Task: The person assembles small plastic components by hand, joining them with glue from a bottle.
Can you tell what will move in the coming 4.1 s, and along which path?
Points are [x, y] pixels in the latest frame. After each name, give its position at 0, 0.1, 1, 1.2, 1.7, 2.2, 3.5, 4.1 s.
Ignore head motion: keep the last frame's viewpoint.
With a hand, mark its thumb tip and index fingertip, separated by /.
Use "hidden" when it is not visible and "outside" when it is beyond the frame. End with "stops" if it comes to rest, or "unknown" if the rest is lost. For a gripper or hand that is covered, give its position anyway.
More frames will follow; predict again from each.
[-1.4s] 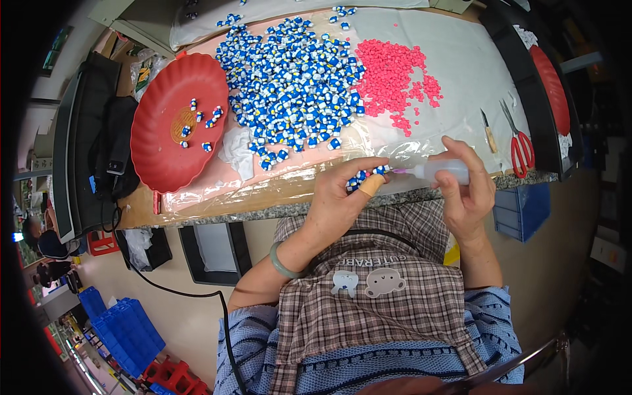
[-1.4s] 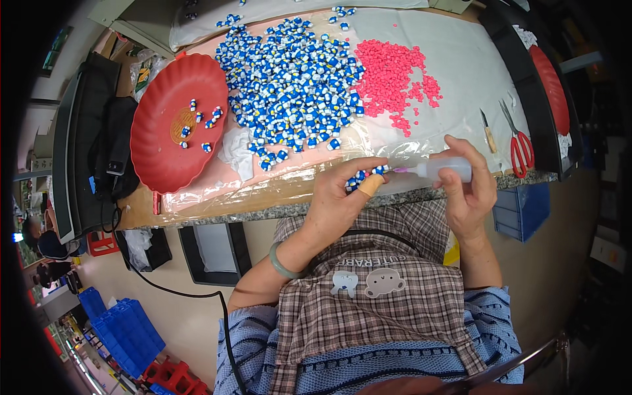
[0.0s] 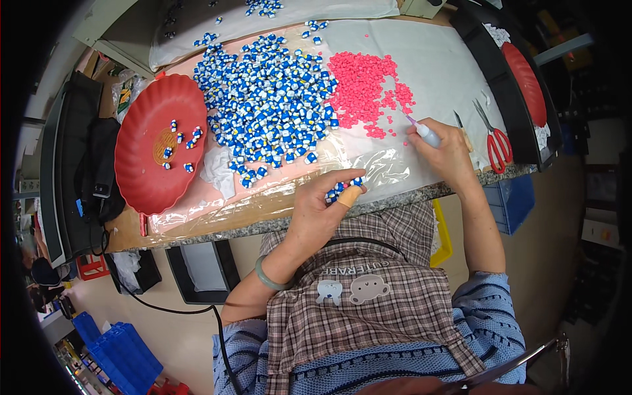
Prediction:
translucent glue bottle with purple nozzle: [427, 134] [427, 137] [418, 151] [416, 146] [420, 157] [399, 175] [409, 166] [418, 152]
bunch of small blue-and-white plastic components: [341, 189] [341, 189] [341, 188] [340, 188] [342, 189] [354, 192] [296, 195] hidden
left hand: [359, 192]/[361, 177] [358, 191]/[361, 176] [355, 189]/[361, 173] [355, 189]/[361, 173] [358, 190]/[362, 173] [363, 196]/[367, 178] [298, 168]/[311, 177] [325, 161]/[316, 154]
right hand: [413, 142]/[414, 134] [416, 140]/[416, 132] [416, 156]/[406, 142] [416, 153]/[412, 140] [396, 167]/[403, 162] [373, 188]/[381, 177] [385, 172]/[386, 165] [397, 156]/[399, 154]

